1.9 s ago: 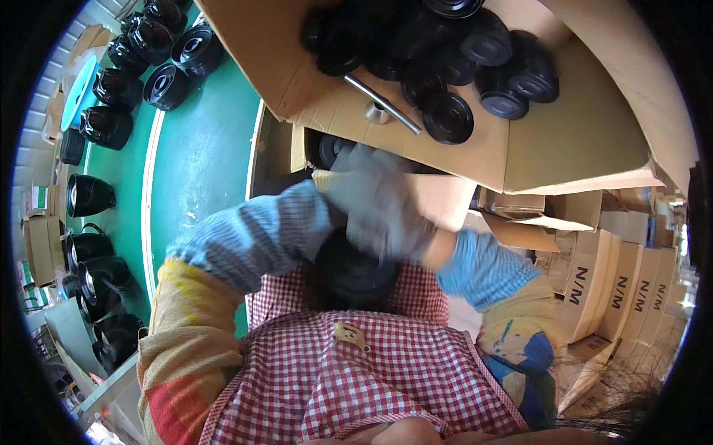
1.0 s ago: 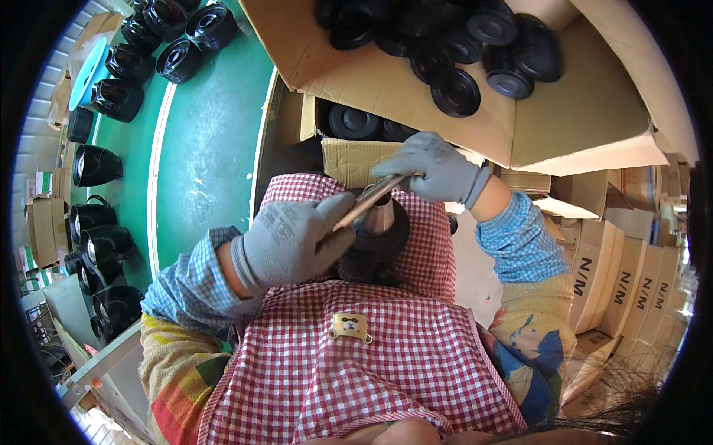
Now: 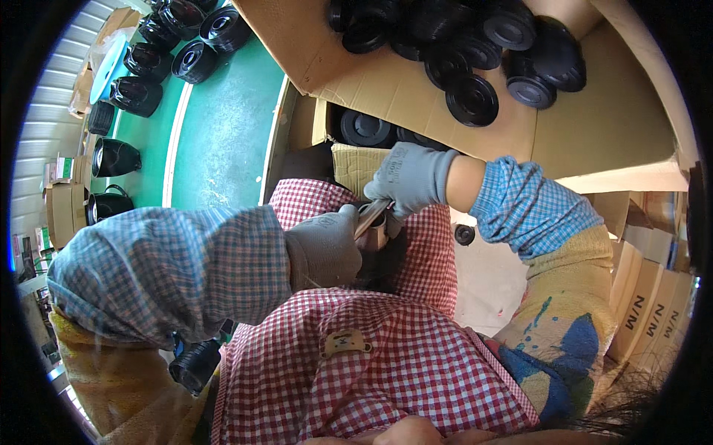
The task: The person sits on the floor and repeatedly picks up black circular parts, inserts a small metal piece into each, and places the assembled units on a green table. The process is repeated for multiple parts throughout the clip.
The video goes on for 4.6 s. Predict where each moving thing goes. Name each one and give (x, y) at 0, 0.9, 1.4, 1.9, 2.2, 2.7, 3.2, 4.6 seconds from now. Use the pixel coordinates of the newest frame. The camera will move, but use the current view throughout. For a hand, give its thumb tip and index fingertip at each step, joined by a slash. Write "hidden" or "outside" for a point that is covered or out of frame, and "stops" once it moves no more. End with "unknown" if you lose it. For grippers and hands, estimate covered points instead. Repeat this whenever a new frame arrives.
metal T-handle wrench: (373, 219) (370, 219) (387, 223) (354, 207) (354, 209) (386, 155) (384, 75) (389, 77)
black thermos jug: (381, 263) (381, 263) (381, 263) (381, 263) (381, 263) (364, 239) (366, 213) (140, 116)
round black base cap: (381, 241) (363, 241) (357, 241) (353, 222) (345, 224) (362, 218) hidden hidden
left hand: (346, 257)/(344, 231) (334, 210)/(350, 202) (355, 225)/(370, 196) (439, 253)/(451, 238) (441, 281)/(439, 264) (345, 236)/(360, 218) (369, 272)/(379, 267) (127, 150)/(111, 148)
right hand: (398, 218)/(385, 199) (386, 222)/(372, 204) (389, 216)/(377, 205) (322, 182)/(299, 163) (327, 195)/(317, 200) (393, 108)/(391, 105) (418, 90)/(433, 77) (426, 190)/(426, 184)

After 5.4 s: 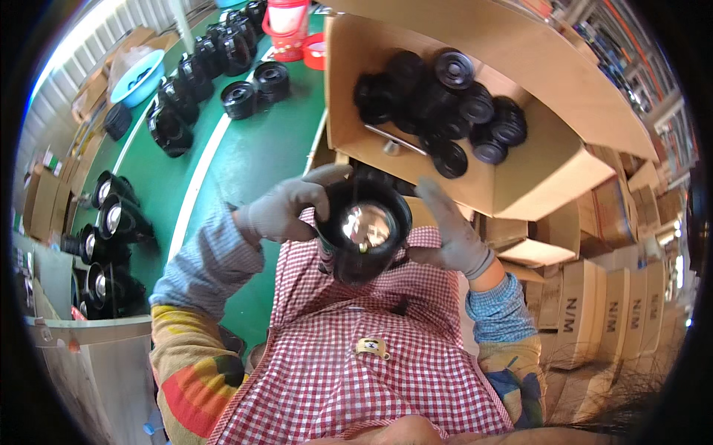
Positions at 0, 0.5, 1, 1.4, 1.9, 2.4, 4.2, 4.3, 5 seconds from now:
black thermos jug: (362, 230) (401, 270) (403, 244) (410, 217) (410, 217) (410, 217) (410, 217) (410, 217) (409, 223)
round black base cap: (449, 158) (449, 158) (451, 161) (435, 169) (408, 218) (401, 233) stops
left hand: (311, 235)/(319, 219) (367, 239)/(389, 232) (369, 227)/(376, 215) (391, 189)/(398, 151) (386, 217)/(398, 209) (387, 219)/(397, 228) (378, 213)/(386, 191) (382, 215)/(389, 196) (402, 218)/(406, 215)
right hand: (414, 250)/(415, 195) (408, 294)/(419, 277) (441, 183)/(449, 170) (446, 186)/(448, 177) (429, 217)/(409, 222) (412, 236)/(415, 239) (395, 260)/(385, 220) (400, 247)/(395, 211) (406, 257)/(387, 209)

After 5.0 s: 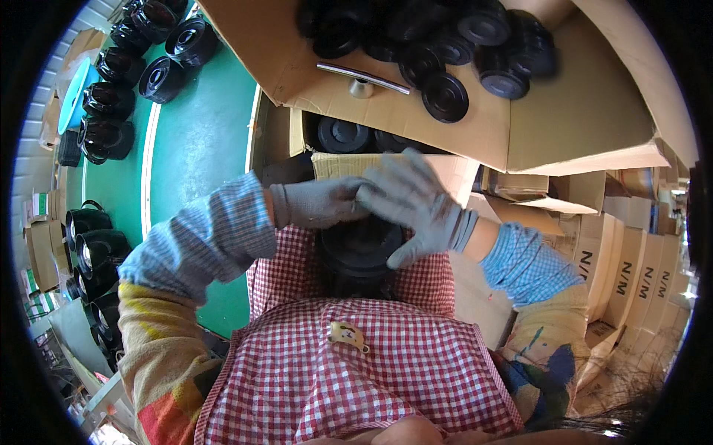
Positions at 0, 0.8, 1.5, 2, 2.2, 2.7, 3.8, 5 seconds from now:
metal T-handle wrench: (362, 81) (362, 81) (362, 81) (362, 81) (362, 81) (362, 81) (362, 81) (362, 233)
round black base cap: (360, 239) (358, 251) (358, 247) (361, 245) (360, 249) (359, 257) (371, 250) (367, 249)
left hand: (372, 201)/(380, 190) (392, 208)/(397, 203) (378, 219)/(399, 204) (384, 209)/(393, 198) (387, 226)/(394, 220) (380, 230)/(388, 217) (333, 229)/(342, 215) (344, 285)/(338, 245)
right hand: (373, 273)/(339, 210) (340, 274)/(314, 234) (377, 261)/(341, 225) (379, 267)/(345, 236) (364, 289)/(320, 267) (383, 284)/(330, 265) (384, 120)/(391, 86) (384, 212)/(362, 198)

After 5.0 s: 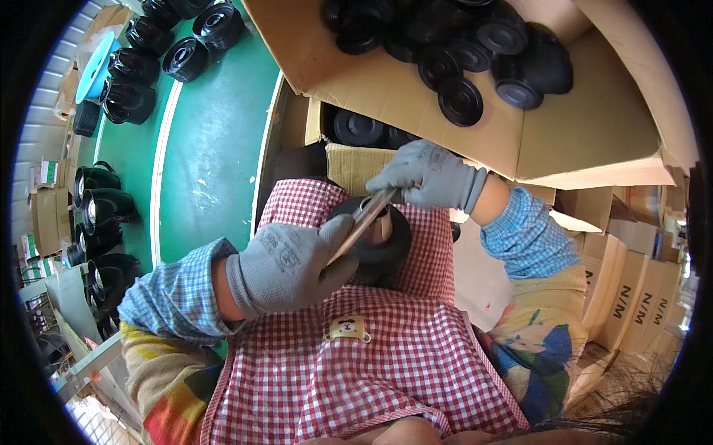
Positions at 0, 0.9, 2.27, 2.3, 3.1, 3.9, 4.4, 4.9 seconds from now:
metal T-handle wrench: (369, 220) (367, 221) (389, 86) stops
black thermos jug: (373, 256) (373, 256) (142, 98) (141, 98) (136, 84) stops
black thermos jug: (108, 209) (108, 209) (108, 209) (108, 209) (108, 209) (50, 149) (367, 280) (361, 249)
left hand: (346, 266)/(344, 227) (339, 217)/(360, 201) (144, 108)/(151, 109) (144, 105)/(150, 106) (102, 135)/(93, 137) (87, 148)/(82, 130) (325, 285)/(328, 276) (324, 214)/(342, 202)
right hand: (392, 202)/(372, 186) (371, 240)/(393, 219) (426, 190)/(430, 178) (426, 191)/(429, 178) (427, 200)/(430, 190) (411, 187)/(414, 167) (390, 225)/(382, 196) (401, 222)/(401, 200)

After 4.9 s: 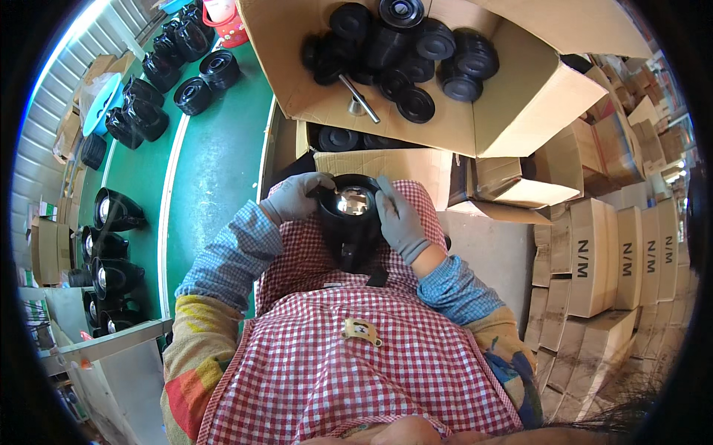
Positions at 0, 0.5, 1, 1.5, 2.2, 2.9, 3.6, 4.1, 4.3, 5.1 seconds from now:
round black base cap: (192, 93) (192, 93) (193, 91) (197, 91) (367, 179) (353, 197) (367, 196) (361, 193) stops
left hand: (318, 203)/(332, 189) (320, 199)/(340, 190) (209, 105)/(194, 96) (199, 124)/(199, 117) (334, 157)/(357, 164) (342, 197)/(356, 198) (357, 224)/(361, 203) (351, 198)/(358, 192) (346, 200)/(359, 195) (364, 230)/(358, 174)
right hand: (383, 196)/(380, 182) (400, 195)/(398, 183) (401, 182)/(397, 173) (392, 147)/(390, 131) (399, 197)/(386, 172) (374, 203)/(373, 207) (372, 223)/(361, 189) (371, 221)/(366, 192) (369, 229)/(365, 198) (372, 209)/(365, 182)

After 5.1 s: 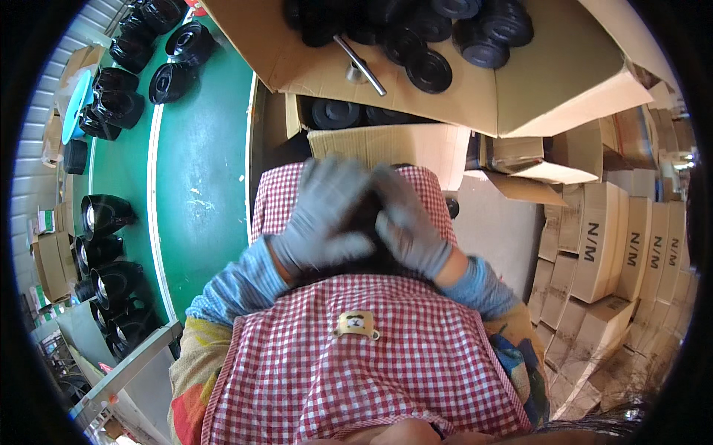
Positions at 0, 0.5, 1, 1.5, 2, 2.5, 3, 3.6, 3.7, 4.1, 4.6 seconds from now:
black thermos jug: (365, 250) (365, 250) (365, 250) (347, 245) (354, 238) (340, 246) (382, 213) (363, 231) (365, 231) (386, 211) (355, 262)
round black base cap: (365, 211) (355, 209) (355, 209) (351, 217) (357, 215) hidden hidden (365, 215) (367, 218) (376, 222) (386, 227)
left hand: (369, 243)/(360, 172) (365, 237)/(356, 169) (358, 215)/(346, 157) (382, 173)/(384, 170) (385, 182)/(387, 174) (390, 182)/(404, 169) (412, 179)/(407, 170) (392, 199)/(392, 189) (382, 204)/(384, 196) (396, 185)/(387, 185) (269, 198)/(283, 198)
right hand: (378, 222)/(370, 183) (373, 242)/(364, 194) (383, 241)/(366, 190) (356, 263)/(317, 205) (363, 249)/(328, 203) (349, 261)/(311, 227) (323, 270)/(298, 232) (377, 259)/(336, 224) (386, 256)/(340, 226) (325, 256)/(291, 230) (382, 209)/(373, 185)

